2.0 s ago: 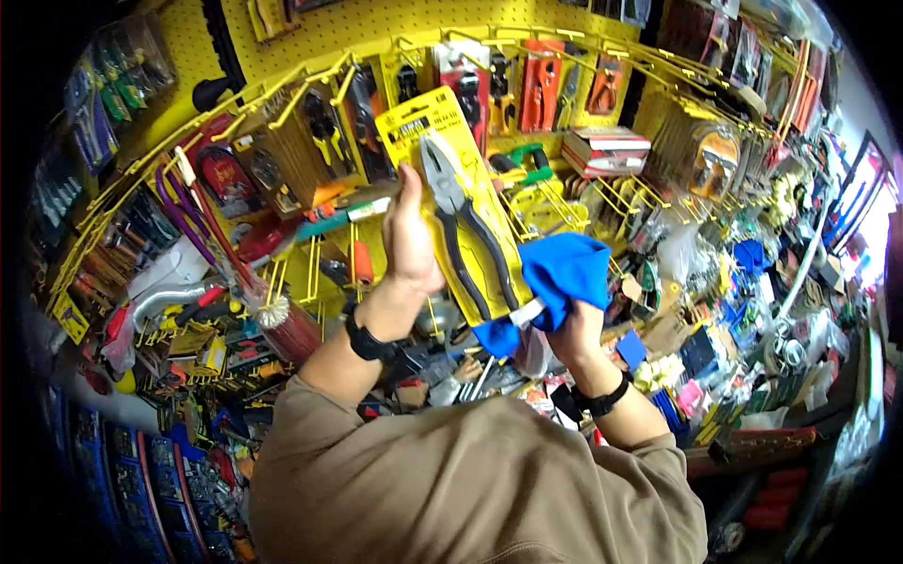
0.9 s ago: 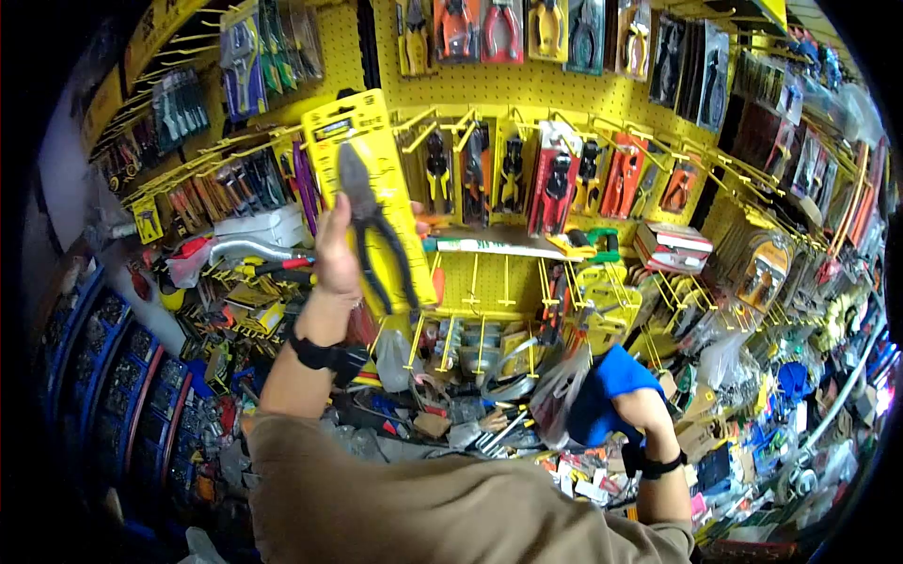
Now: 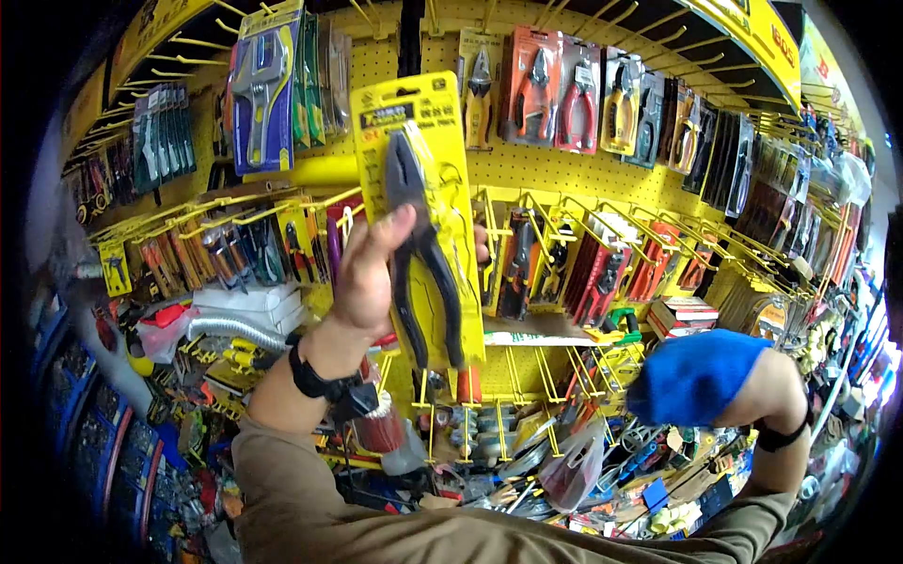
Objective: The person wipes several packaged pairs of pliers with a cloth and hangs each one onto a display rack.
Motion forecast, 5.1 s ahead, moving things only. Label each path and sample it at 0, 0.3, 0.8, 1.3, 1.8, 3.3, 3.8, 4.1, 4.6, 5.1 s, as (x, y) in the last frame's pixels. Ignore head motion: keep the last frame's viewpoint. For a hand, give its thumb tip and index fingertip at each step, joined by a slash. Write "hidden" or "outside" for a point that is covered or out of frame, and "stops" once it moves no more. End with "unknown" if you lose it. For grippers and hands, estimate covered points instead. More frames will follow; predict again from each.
black-handled pliers in yellow package: (419, 226) (415, 253) (360, 316) (390, 317) (418, 333) (414, 68) (419, 73) (426, 82) (438, 88) (434, 95)
blue cloth: (691, 378) (535, 425) (476, 367) (468, 383) (458, 386) stops
left hand: (395, 201)/(458, 205) (387, 235)/(439, 230) (333, 279)/(386, 277) (379, 294)/(413, 303) (404, 316)/(431, 308) (364, 161)/(348, 123) (366, 149)/(346, 107) (398, 167)/(377, 129) (417, 194)/(424, 183) (414, 199)/(416, 185)
right hand: (673, 417)/(656, 406) (552, 425)/(524, 425) (492, 363)/(484, 337) (479, 382)/(470, 364) (438, 309)/(445, 248) outside outside (444, 3)/outside (452, 31)/(462, 20) (456, 39)/(467, 22)

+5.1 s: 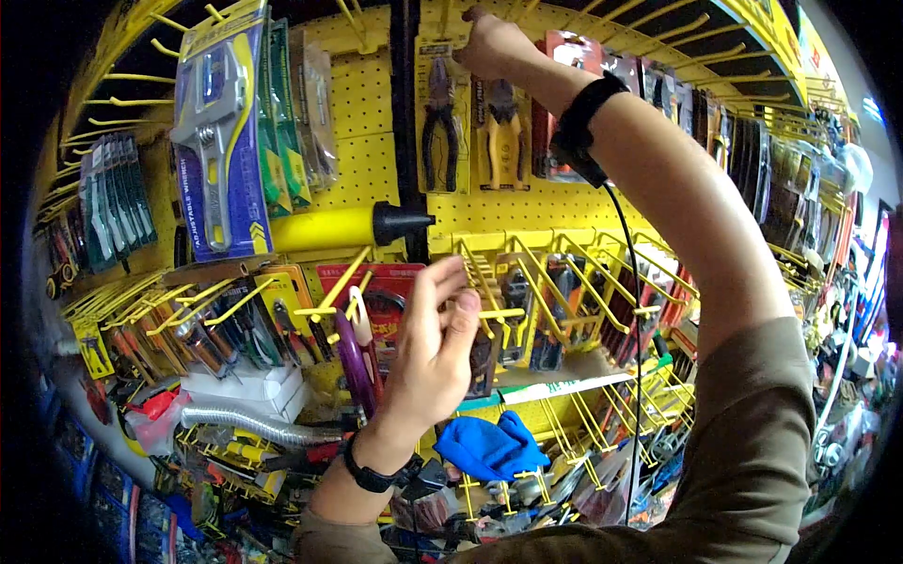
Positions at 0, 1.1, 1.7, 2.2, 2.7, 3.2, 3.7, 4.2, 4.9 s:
blue cloth: (490, 446) (490, 446) (490, 446) (469, 434) (466, 434) (590, 550) outside outside outside

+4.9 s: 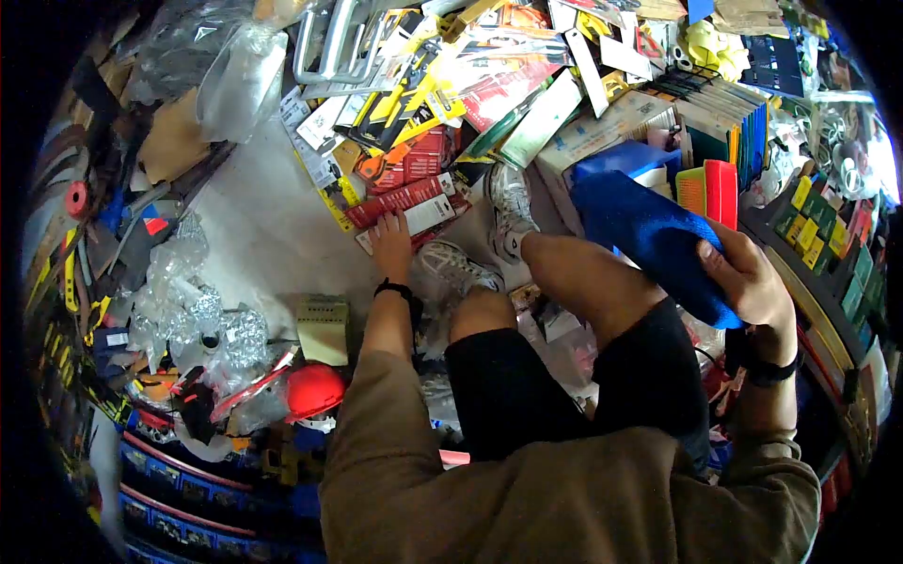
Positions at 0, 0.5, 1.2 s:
left hand: (399, 225)/(397, 207) (409, 256)/(387, 222) unknown
right hand: (698, 241)/(680, 226) (728, 238)/(720, 221) unknown

